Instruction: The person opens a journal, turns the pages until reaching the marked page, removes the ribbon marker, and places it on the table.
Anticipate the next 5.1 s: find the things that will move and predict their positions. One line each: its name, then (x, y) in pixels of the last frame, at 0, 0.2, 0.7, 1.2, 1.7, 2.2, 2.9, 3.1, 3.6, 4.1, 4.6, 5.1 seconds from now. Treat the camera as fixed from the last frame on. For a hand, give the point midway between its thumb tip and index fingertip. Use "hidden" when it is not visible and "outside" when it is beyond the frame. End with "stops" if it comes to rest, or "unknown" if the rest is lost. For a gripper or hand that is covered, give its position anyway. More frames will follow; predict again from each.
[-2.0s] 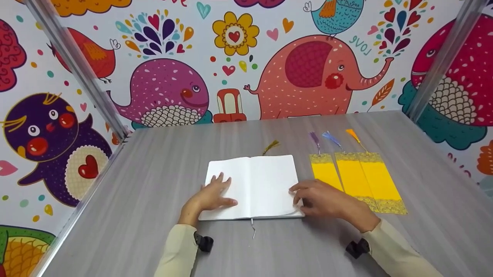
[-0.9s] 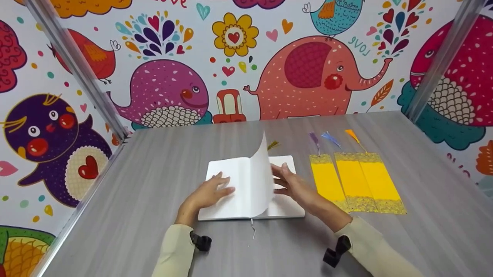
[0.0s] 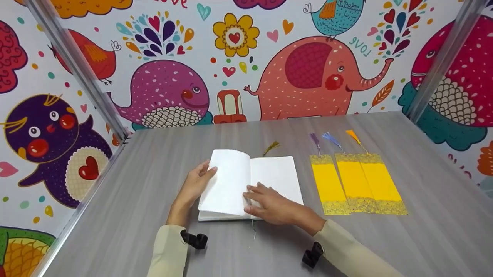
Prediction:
left hand: (211, 167) (215, 170) (229, 187) (230, 194) (230, 194) unknown
right hand: (244, 204) (245, 208) (256, 215) (273, 214) (281, 213) (288, 186) (262, 179) (249, 188) (246, 211) (267, 214) (279, 213) (290, 198)

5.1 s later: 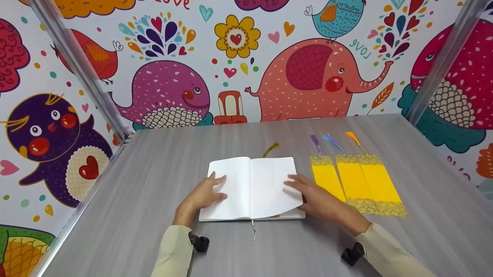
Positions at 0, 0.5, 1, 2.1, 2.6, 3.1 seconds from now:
yellow bookmark with olive tassel: (271, 148) (271, 148) (271, 148) (264, 188) stops
left hand: (225, 190) (222, 182) (206, 164) (227, 192) stops
right hand: (290, 199) (288, 174) (252, 181) (265, 184) (268, 186) (271, 183)

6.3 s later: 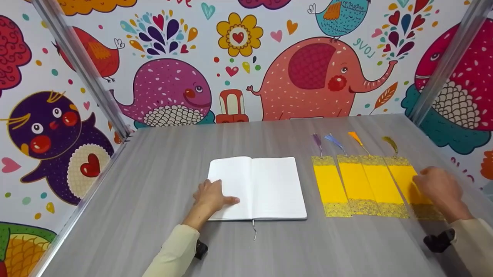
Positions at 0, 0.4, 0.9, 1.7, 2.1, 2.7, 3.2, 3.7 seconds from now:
green journal with white pages: (253, 189) (253, 188) (253, 188) (252, 188) (253, 187) (262, 187) (276, 186) (278, 187)
left hand: (229, 195) (221, 191) (217, 188) (213, 183) (214, 173) (235, 158) (271, 177) (280, 199)
right hand: (417, 183) (369, 170) (323, 178) (296, 192) (297, 196) (298, 186) (300, 181) (297, 192)

